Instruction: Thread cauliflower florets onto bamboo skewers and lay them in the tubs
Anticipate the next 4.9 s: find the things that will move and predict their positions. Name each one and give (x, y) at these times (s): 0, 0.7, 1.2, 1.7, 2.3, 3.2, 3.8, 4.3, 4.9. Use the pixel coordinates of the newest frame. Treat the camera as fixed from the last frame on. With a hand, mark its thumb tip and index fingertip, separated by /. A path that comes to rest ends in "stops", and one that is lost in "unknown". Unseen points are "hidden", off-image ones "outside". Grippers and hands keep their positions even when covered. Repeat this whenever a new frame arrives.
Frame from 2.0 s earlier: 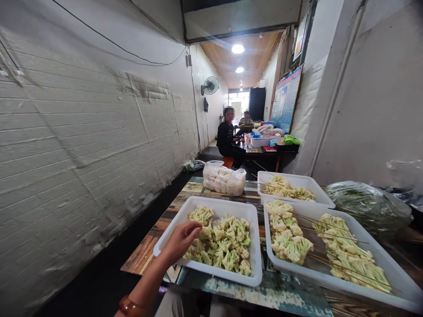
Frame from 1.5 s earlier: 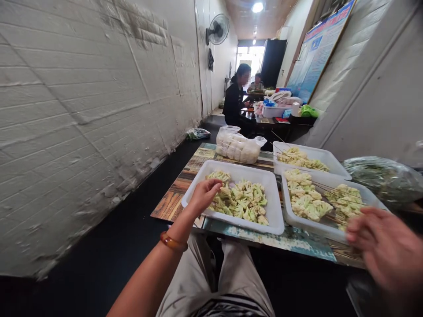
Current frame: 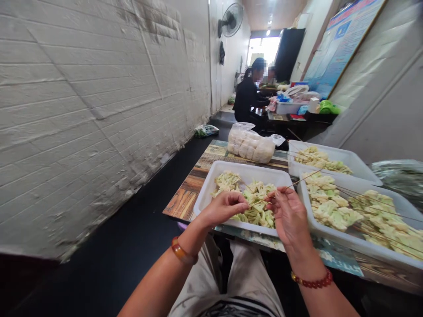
bamboo skewer: (291, 185) (314, 220) (291, 232) (292, 229) (289, 231) (277, 239) stops
green-stemmed cauliflower floret: hidden hidden hidden (254, 179) (253, 185) (246, 185) stops
left hand: (249, 208)/(245, 213) (246, 200)/(246, 203) (249, 200)/(253, 200) (258, 181)/(256, 180) (253, 188)/(251, 178) (250, 186)/(245, 180) (250, 187)/(244, 181) (254, 190)/(249, 184) (252, 188)/(250, 192)
right hand: (274, 192)/(277, 191) (308, 191)/(307, 182) (280, 199)/(274, 194) (284, 198)/(277, 192) (276, 203)/(269, 191) (264, 211)/(255, 197) (263, 211)/(254, 198) (263, 210)/(256, 197) (262, 212)/(256, 201)

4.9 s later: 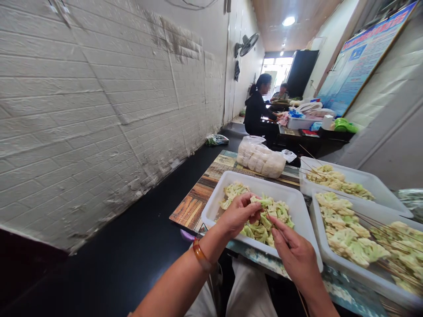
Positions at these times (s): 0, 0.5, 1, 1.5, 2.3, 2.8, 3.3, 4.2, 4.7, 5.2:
bamboo skewer: (288, 262) (283, 262) (281, 265) (283, 262) (287, 264) (283, 263) (281, 256) (307, 255) stops
green-stemmed cauliflower floret: (258, 202) (256, 203) (258, 204) (261, 206) (268, 210) (268, 213) (265, 211) (294, 212) (302, 215) (299, 213)
left hand: (264, 203)/(261, 207) (264, 204)/(258, 208) (266, 206)/(260, 210) (269, 210)/(264, 213) (268, 203)/(268, 206) (271, 208)/(267, 219) (266, 201)/(261, 213) (261, 191)/(262, 193) (263, 200)/(265, 202) (267, 212)/(266, 217)
right hand: (273, 230)/(266, 217) (272, 229)/(266, 227) (272, 230)/(266, 228) (270, 225)/(267, 224) (276, 226)/(272, 226) (270, 227)/(267, 227) (274, 224)/(266, 226) (293, 222)/(285, 224) (299, 224)/(294, 226) (298, 223)/(293, 226)

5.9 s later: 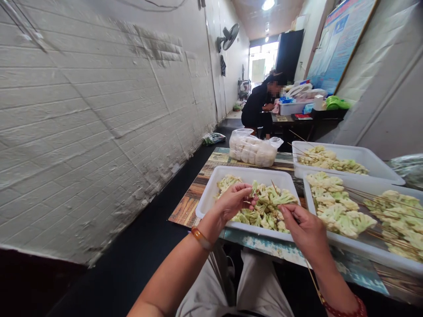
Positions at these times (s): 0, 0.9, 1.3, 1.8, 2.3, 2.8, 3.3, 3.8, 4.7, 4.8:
bamboo skewer: (296, 238) (280, 239) (298, 236) (299, 237) (297, 237) (296, 239) (286, 239) (280, 241) stops
green-stemmed cauliflower floret: (284, 198) (268, 203) (294, 196) (292, 196) (290, 196) (289, 198) (273, 199) (268, 204) stops
white-headed cauliflower floret: hidden hidden hidden hidden (263, 191) (254, 186) (248, 186) (244, 186) stops
left hand: (255, 190)/(253, 193) (253, 192)/(255, 191) (256, 203)/(261, 204) (265, 197)/(268, 197) (262, 190)/(263, 187) (256, 189)/(255, 182) (251, 190)/(250, 182) (248, 190)/(245, 185) stops
right hand: (281, 209)/(279, 211) (269, 213)/(267, 216) (288, 205)/(284, 203) (289, 206)/(282, 207) (288, 206)/(281, 205) (285, 207)/(280, 208) (272, 212)/(268, 213) (267, 216)/(263, 216) (266, 217)/(262, 219) (266, 217)/(262, 219)

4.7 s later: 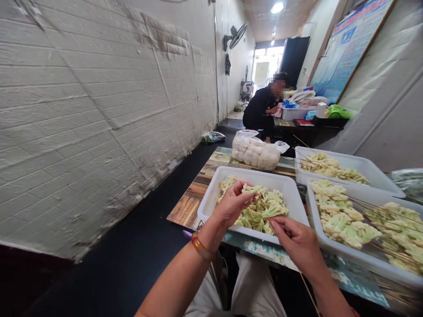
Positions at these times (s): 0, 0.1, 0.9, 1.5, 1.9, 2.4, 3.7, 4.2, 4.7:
white-headed cauliflower floret: (250, 189) (249, 189) (247, 190) (247, 190) (247, 190) (247, 190) (250, 198) (257, 198) (256, 200)
left hand: (256, 195)/(252, 189) (256, 193)/(253, 189) (254, 193)/(251, 190) (254, 192)/(251, 191) (254, 192)/(250, 190) (255, 193)/(251, 191) (257, 195)/(254, 198) (264, 202)/(260, 205) (263, 201)/(262, 205)

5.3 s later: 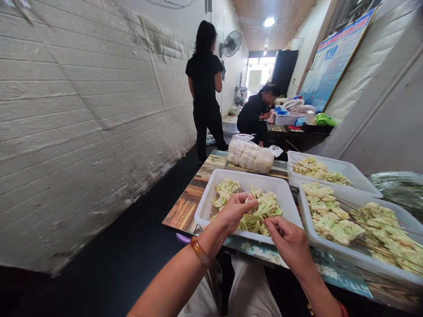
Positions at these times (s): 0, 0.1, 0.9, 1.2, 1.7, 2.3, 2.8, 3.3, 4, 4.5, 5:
bamboo skewer: (280, 249) (280, 250) (298, 240) (300, 242) (303, 241) (303, 238) (297, 236) (288, 240) (280, 241) stops
green-stemmed cauliflower floret: (268, 210) (267, 210) (288, 197) (291, 196) (297, 196) (294, 195) (285, 200) (270, 205) (263, 210) stops
white-headed cauliflower floret: (260, 200) (261, 200) (300, 193) (304, 193) (311, 193) (309, 193) (298, 194) (278, 198) (269, 201) stops
pale cauliflower floret: hidden hidden hidden hidden hidden (267, 190) (263, 194) (250, 196) (245, 192) (244, 192) (241, 191)
left hand: (261, 201)/(254, 208) (262, 203)/(254, 210) (249, 188)/(248, 190) (257, 192)/(257, 193) (269, 196)/(271, 196) (268, 195)/(272, 190) (264, 193)/(269, 189) (258, 200)/(252, 196) (250, 195)/(250, 195) (248, 194)/(248, 195) (245, 193)/(245, 193)
right hand: (267, 222)/(264, 229) (268, 222)/(265, 229) (293, 212)/(284, 213) (298, 213)/(288, 213) (303, 214)/(292, 213) (302, 213)/(291, 215) (294, 215)/(283, 216) (279, 220)/(272, 221) (269, 223)/(264, 225) (270, 226)/(264, 225) (269, 227)/(263, 225)

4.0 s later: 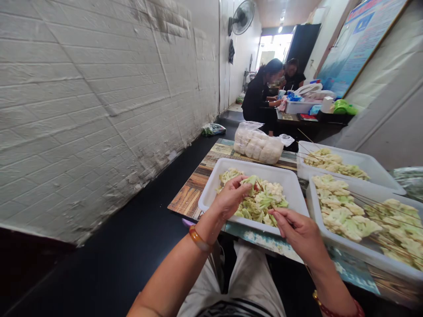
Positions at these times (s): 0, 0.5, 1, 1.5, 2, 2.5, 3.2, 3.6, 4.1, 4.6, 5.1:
bamboo skewer: (284, 232) (284, 232) (283, 232) (282, 232) (282, 236) (280, 234) (276, 232) (276, 232) (276, 233) (274, 234) (272, 233)
green-stemmed cauliflower floret: (268, 200) (267, 200) (265, 201) (264, 203) (264, 205) (262, 204) (262, 205) stops
left hand: (255, 184)/(255, 184) (253, 183)/(253, 184) (250, 182)/(250, 182) (251, 183)/(249, 184) (254, 187)/(251, 190) (253, 186)/(251, 189) (251, 182)/(253, 190) (254, 184)/(254, 193) (258, 188)/(255, 195) (255, 186)/(254, 190) (251, 181)/(249, 189)
right hand: (274, 214)/(268, 215) (275, 217)/(268, 215) (274, 218)/(267, 215) (273, 218)/(266, 217) (272, 219)/(266, 220) (272, 218)/(264, 218) (269, 219)/(262, 217) (268, 218)/(263, 217) (267, 215)/(262, 216) (266, 215)/(259, 215) (264, 214)/(258, 217)

